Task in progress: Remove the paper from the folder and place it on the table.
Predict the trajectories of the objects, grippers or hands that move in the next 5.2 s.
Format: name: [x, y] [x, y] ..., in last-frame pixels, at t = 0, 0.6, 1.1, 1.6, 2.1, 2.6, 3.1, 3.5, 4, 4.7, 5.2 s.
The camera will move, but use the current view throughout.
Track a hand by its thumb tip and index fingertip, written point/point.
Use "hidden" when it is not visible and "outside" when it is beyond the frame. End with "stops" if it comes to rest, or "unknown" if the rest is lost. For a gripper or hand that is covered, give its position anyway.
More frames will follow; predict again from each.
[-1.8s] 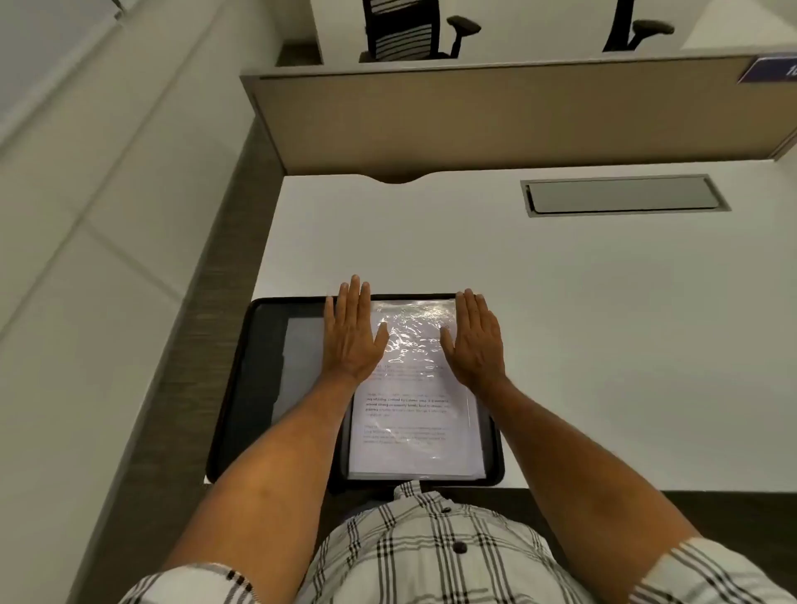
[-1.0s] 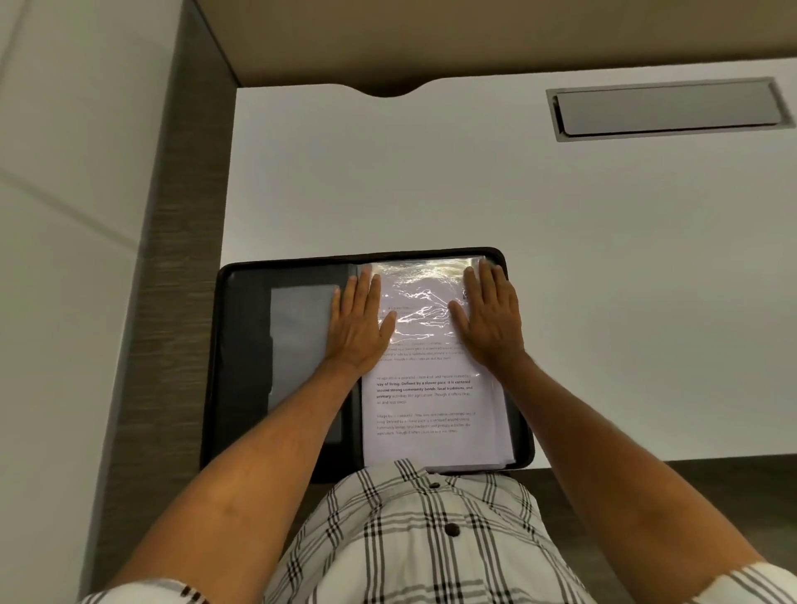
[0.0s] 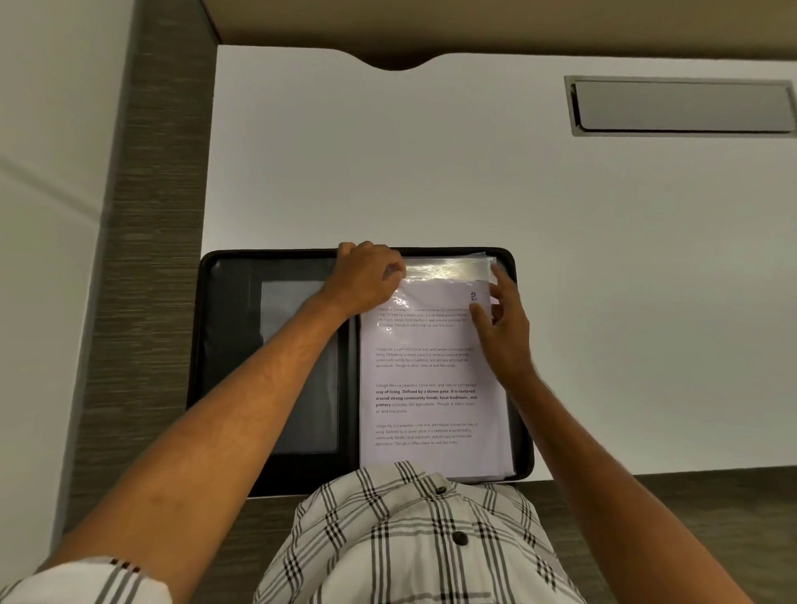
printed sheet marked 2: [432, 372] [432, 373] [433, 377] [426, 293] [428, 283] [420, 223] [404, 168] [387, 161] [400, 164] stops
clear plastic sleeve: [432, 362] [432, 364] [433, 367] [431, 363] [432, 363] [432, 365] [436, 369] [436, 366] [437, 367] [426, 369] [305, 389]
left hand: [395, 269]/[401, 278] [406, 277]/[406, 269] [403, 287]/[407, 288] [394, 201]/[398, 207] [380, 222]/[377, 215] [368, 185]/[371, 185] [348, 181]/[353, 186] [343, 163]/[332, 161] [376, 200]/[354, 163] [368, 339]/[367, 322] [253, 317]/[313, 330]
right hand: [475, 303]/[493, 267] [490, 303]/[489, 281] [487, 305]/[483, 285] [473, 311]/[475, 298] [475, 311]/[474, 303] [472, 312]/[471, 307] [470, 311]/[470, 304] [469, 311]/[469, 304] [468, 310]/[468, 303] [453, 351]/[437, 360] [330, 364]/[300, 365]

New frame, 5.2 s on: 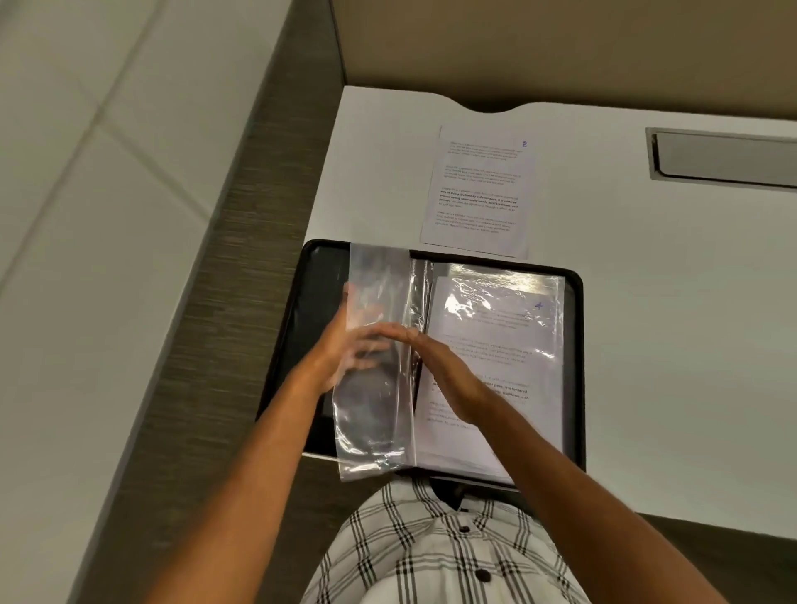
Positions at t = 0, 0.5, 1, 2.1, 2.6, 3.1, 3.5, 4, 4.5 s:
printed sheet marked 4: [488, 374] [488, 374] [488, 374] [488, 374] [490, 372] [491, 373] [489, 370] [492, 356] [488, 273]
clear plastic sleeve: [376, 361] [356, 352] stops
left hand: [350, 284]/[390, 311] [318, 304]/[321, 317] [422, 330]/[412, 293] [492, 280]/[487, 275] [489, 273]/[483, 274] [485, 269]/[484, 273] [480, 257]/[479, 271] [483, 273]/[483, 276] [483, 187]/[481, 173]
right hand: [409, 332]/[379, 334] [392, 344]/[383, 329] [514, 333]/[555, 309] [545, 321]/[568, 294] [551, 325]/[544, 324] [555, 328]/[546, 325] [553, 326]/[542, 326] [552, 326]/[543, 322] [537, 338]/[531, 334]

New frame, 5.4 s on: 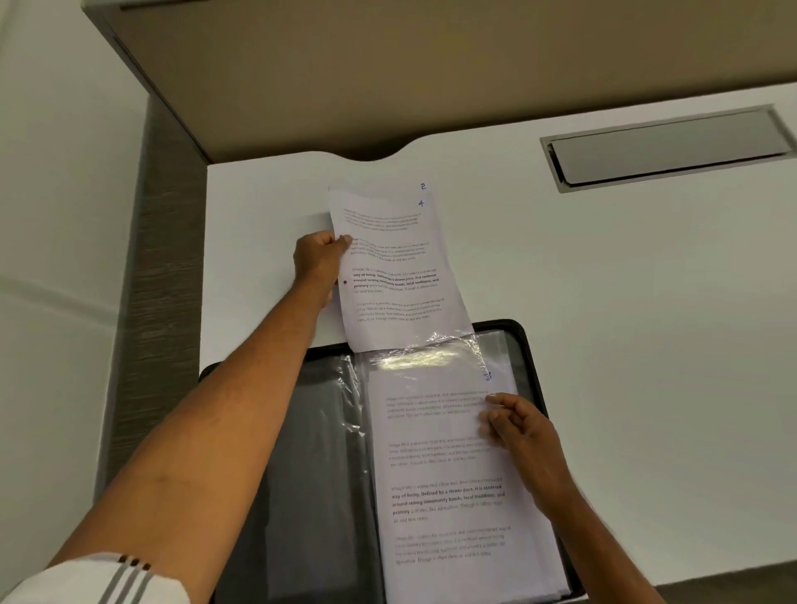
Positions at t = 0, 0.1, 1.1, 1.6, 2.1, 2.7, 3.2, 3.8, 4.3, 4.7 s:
printed sheet marked 4: [397, 268] [396, 260] [394, 249] stops
clear plastic sleeve: [457, 463] [456, 460] [456, 460] [355, 479] [298, 487] stops
left hand: [348, 240]/[347, 253] [349, 233]/[342, 249] [349, 383]/[348, 367] [299, 442]/[327, 445] [224, 468]/[240, 462] [362, 460]/[335, 411] [417, 413]/[404, 367] [421, 363]/[420, 367] [414, 342]/[424, 346] [426, 380]/[428, 366]
right hand: [495, 415]/[488, 404] [497, 413]/[489, 402] [479, 425]/[473, 428] [391, 452]/[357, 458] [290, 558]/[285, 534] [468, 412]/[494, 363] [475, 410]/[485, 374] [481, 410]/[491, 370] [500, 393]/[488, 385] [497, 396]/[486, 394]

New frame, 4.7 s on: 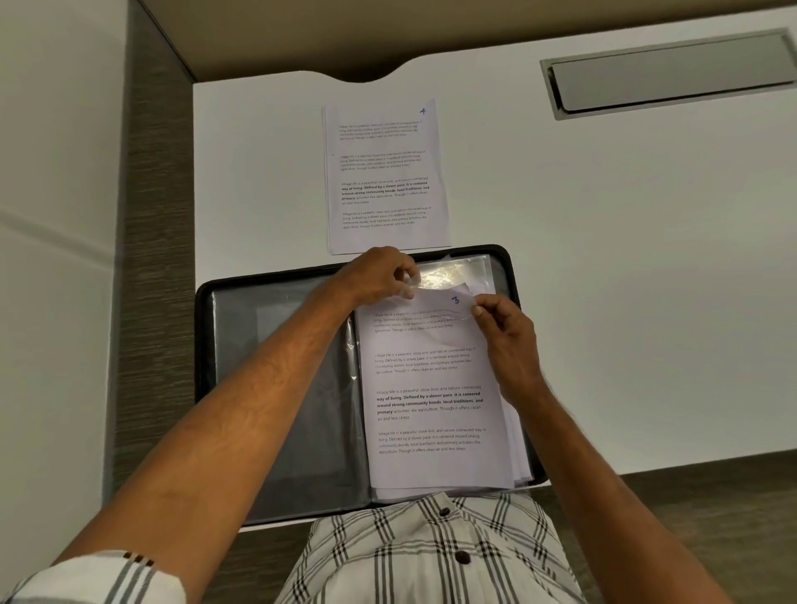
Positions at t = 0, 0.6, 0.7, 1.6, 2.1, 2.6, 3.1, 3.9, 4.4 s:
printed sheet marked 3: [433, 390] [433, 390] [434, 387] [415, 274] [414, 264] [394, 184] [390, 181] stops
clear plastic sleeve: [433, 380] [433, 380] [434, 380] [436, 376] [437, 377] [439, 377] [438, 371] [438, 377] [343, 407]
left hand: [412, 297]/[415, 286] [421, 300]/[424, 293] [421, 294]/[422, 291] [367, 210]/[350, 189] [354, 231]/[354, 224] [336, 150]/[334, 159] [343, 142]/[319, 122] [350, 326]/[339, 302] [279, 371]/[318, 366]
right hand: [478, 310]/[468, 308] [478, 312]/[469, 305] [478, 312]/[468, 303] [477, 323]/[470, 323] [476, 324]/[469, 317] [474, 325]/[470, 319] [475, 323]/[472, 317] [471, 358]/[458, 362] [355, 387]/[321, 388]

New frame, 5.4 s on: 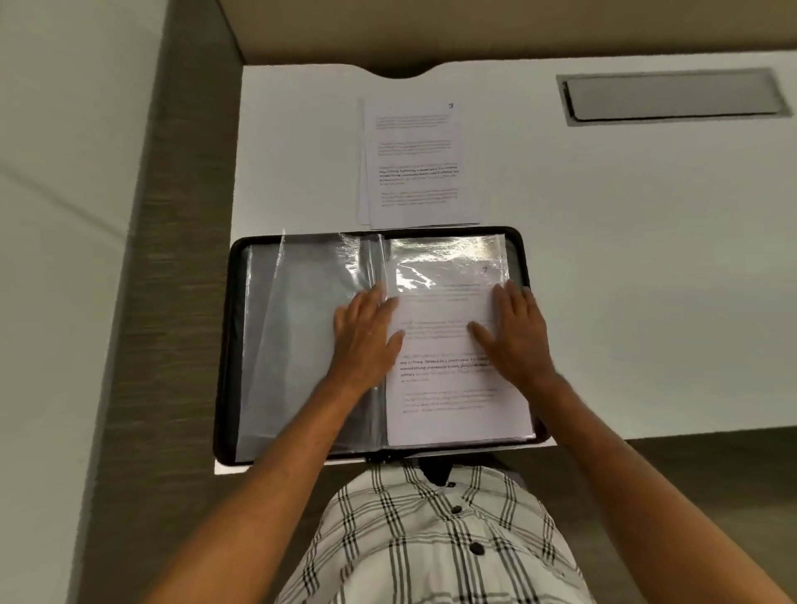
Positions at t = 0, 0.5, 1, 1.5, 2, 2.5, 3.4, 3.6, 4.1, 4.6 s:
printed sheet marked 7: [456, 350] [456, 350] [456, 350] [456, 350] [453, 344] [453, 343] [439, 249] [438, 249] [434, 199] [422, 162]
left hand: [400, 331]/[393, 297] [391, 301]/[375, 269] [408, 273]/[403, 242] [420, 247]/[413, 244] [419, 221]/[419, 241] [431, 261]/[433, 258] [401, 178]/[396, 166] [384, 200]/[378, 192] [378, 163]/[375, 173] [374, 121]/[371, 134]
right hand: [473, 324]/[501, 292] [476, 285]/[501, 250] [479, 282]/[485, 257] [493, 270]/[514, 237] [499, 273]/[490, 273] [496, 270]/[487, 269] [490, 290]/[484, 289] stops

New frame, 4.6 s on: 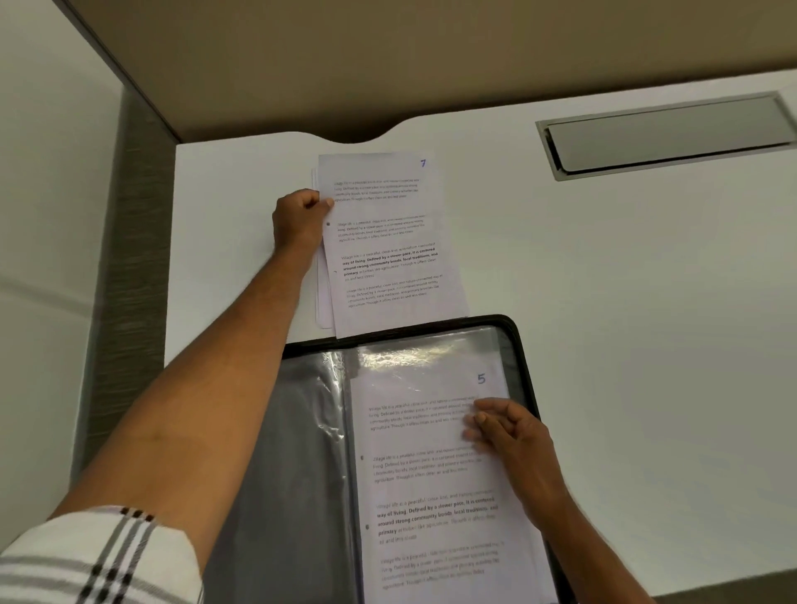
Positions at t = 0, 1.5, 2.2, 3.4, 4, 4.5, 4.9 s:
printed sheet marked 5: [448, 486] [448, 486] [448, 486] [441, 513] stops
clear plastic sleeve: [445, 469] [272, 517] [264, 501] stops
left hand: [328, 202]/[326, 216] [171, 491]/[252, 466] [372, 499]/[353, 446] [416, 485]/[393, 429] [401, 370]/[395, 362] [397, 355]/[396, 357] [403, 350]/[401, 350]
right hand: [483, 417]/[477, 408] [249, 588]/[230, 560] [460, 485]/[496, 430] [483, 439]/[492, 421] [494, 440]/[480, 436] [497, 425]/[483, 414] [497, 426]/[484, 416]

